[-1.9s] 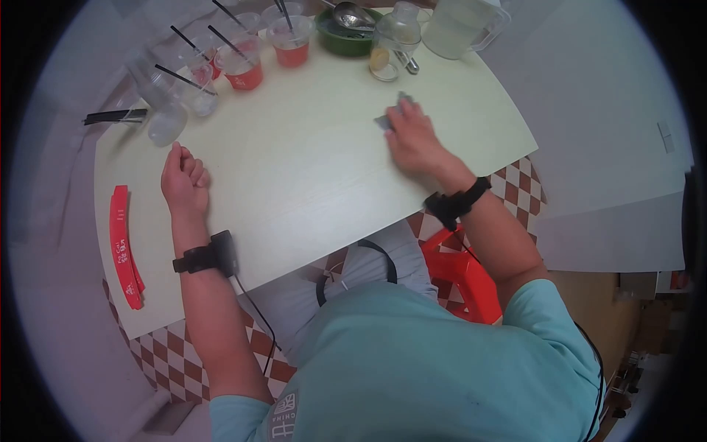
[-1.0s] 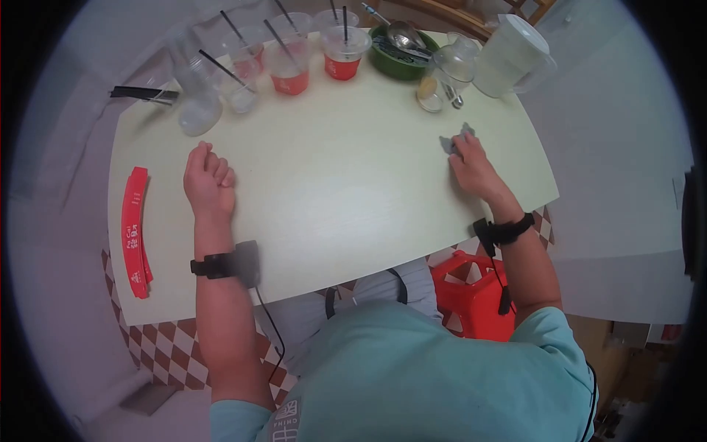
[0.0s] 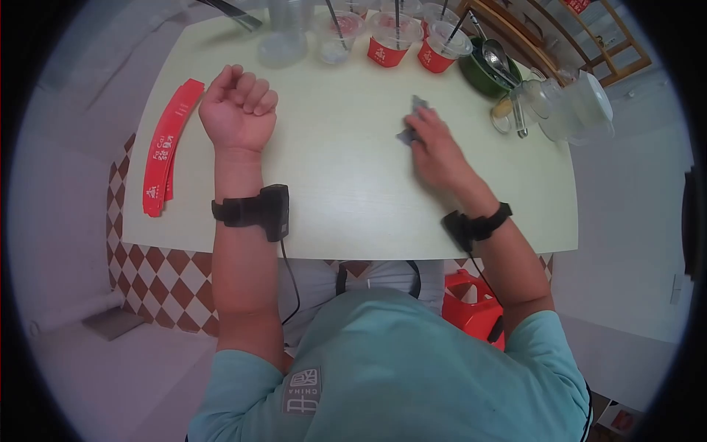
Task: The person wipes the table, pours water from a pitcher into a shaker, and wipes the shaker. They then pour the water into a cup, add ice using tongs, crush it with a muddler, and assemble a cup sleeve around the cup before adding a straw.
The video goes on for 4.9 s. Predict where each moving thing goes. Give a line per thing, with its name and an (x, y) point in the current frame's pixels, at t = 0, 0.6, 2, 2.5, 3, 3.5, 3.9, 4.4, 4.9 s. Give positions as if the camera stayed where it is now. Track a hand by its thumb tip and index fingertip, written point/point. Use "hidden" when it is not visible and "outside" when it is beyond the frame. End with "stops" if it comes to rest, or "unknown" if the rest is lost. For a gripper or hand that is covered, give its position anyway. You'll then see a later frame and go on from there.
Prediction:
gray cloth: (415, 122) (351, 86) (217, 74) (246, 59) (231, 98) (209, 115) (213, 109) (224, 77) (293, 57)
stack of clear plastic lids: (282, 50) (282, 50) (282, 50) (282, 50) (282, 50) (282, 50) (282, 45) (324, 119) (365, 131)
left hand: (227, 70)/(234, 72) (158, 129)/(166, 133) (211, 75)/(213, 63) (238, 63)/(248, 44) (216, 122)/(233, 95) (196, 129)/(211, 109) (201, 124)/(212, 104) (209, 83)/(214, 72) (275, 69)/(295, 53)
right hand: (418, 150)/(407, 125) (361, 103)/(346, 82) (295, 133)/(289, 121) (296, 130)/(290, 119) (295, 131)/(290, 121) (263, 84)/(261, 65) (267, 57)/(277, 38) (319, 142)/(319, 106) (359, 157)/(360, 118)

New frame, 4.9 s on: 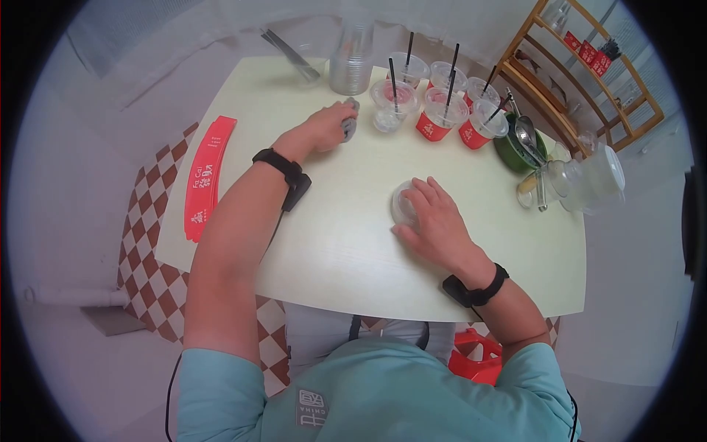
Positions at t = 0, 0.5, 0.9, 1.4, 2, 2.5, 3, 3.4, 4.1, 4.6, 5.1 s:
gray cloth: (349, 119) (313, 225) (299, 127) (369, 205) (294, 240) (264, 196) (403, 176) (421, 248) (483, 317) (483, 243) (469, 228)
stack of clear plastic lids: (411, 206) (391, 215) (382, 214) (413, 215) (336, 128) (344, 110) stops
left hand: (331, 128)/(350, 115) (284, 230)/(320, 223) (283, 135)/(303, 123) (341, 204)/(372, 200) (270, 254)/(300, 234) (251, 209)/(262, 183) (387, 188)/(402, 171) (384, 252)/(415, 234) (457, 328)/(482, 323) (477, 239)/(473, 214) (425, 180)/(421, 184)
right hand: (403, 229)/(408, 193) (402, 244)/(387, 205) (392, 243)/(379, 203) (418, 244)/(413, 200) (338, 146)/(327, 119) (367, 179)/(359, 149) (481, 253)/(484, 229) (505, 261)/(504, 244) (508, 286)/(508, 265) (517, 298)/(515, 277) (457, 242)/(461, 214)

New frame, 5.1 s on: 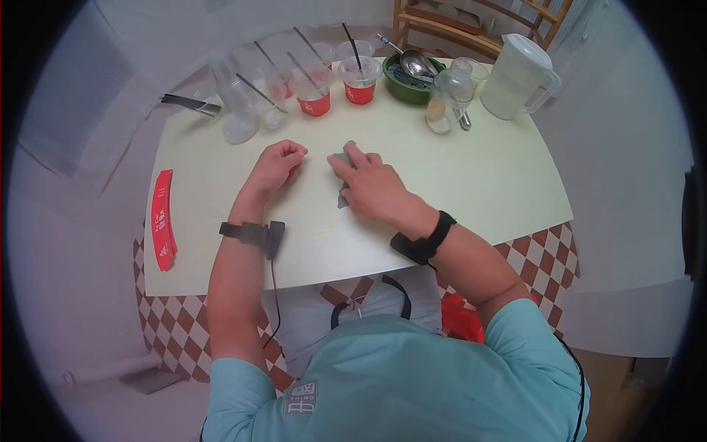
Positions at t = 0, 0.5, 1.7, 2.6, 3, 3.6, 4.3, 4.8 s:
gray cloth: (346, 172) (497, 165) (535, 159) stops
red paper cup sleeve: (160, 220) (160, 220) (160, 220) (160, 214) (155, 221) (270, 134) (331, 138) (347, 176)
left hand: (304, 150)/(304, 155) (287, 144)/(293, 152) (284, 153)/(284, 149) (162, 217)/(146, 216) (145, 218)/(143, 222) (254, 141)/(248, 123) (274, 132)/(282, 121) (332, 159)/(337, 148)
right hand: (352, 191)/(346, 165) (500, 177)/(495, 168) (369, 149)/(364, 149) (367, 143)/(364, 149) (368, 138)/(373, 153) (366, 145)/(366, 154) (378, 124)/(367, 125) (369, 144)/(353, 142)

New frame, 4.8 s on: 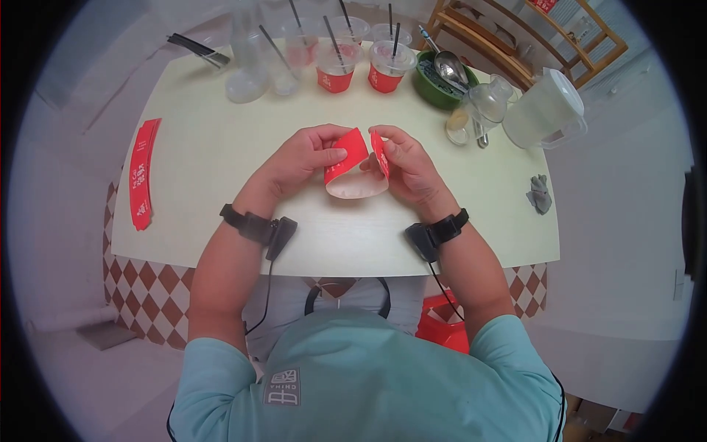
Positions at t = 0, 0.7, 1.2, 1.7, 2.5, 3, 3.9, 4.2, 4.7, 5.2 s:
red paper cup sleeve: (357, 168) (358, 172) (356, 178) (356, 179) (357, 171) (354, 138) (346, 145) stops
clear lidded cup with black straw: (282, 70) (282, 70) (282, 70) (282, 70) (282, 70) (282, 70) (277, 62) (270, 78) (340, 114) (352, 127)
left hand: (347, 147)/(354, 136) (347, 150)/(353, 146) (348, 155)/(352, 146) (350, 156)/(353, 148) (348, 153)/(352, 141) (325, 142)/(340, 119) (296, 79)/(267, 56) (288, 88)/(257, 68) (339, 131)/(318, 88) (348, 152)/(333, 103)
right hand: (392, 141)/(373, 134) (364, 161)/(360, 141) (359, 167)/(355, 143) (358, 166)/(353, 142) (370, 147)/(368, 127) (367, 154)/(374, 119) (379, 144)/(378, 124) stops

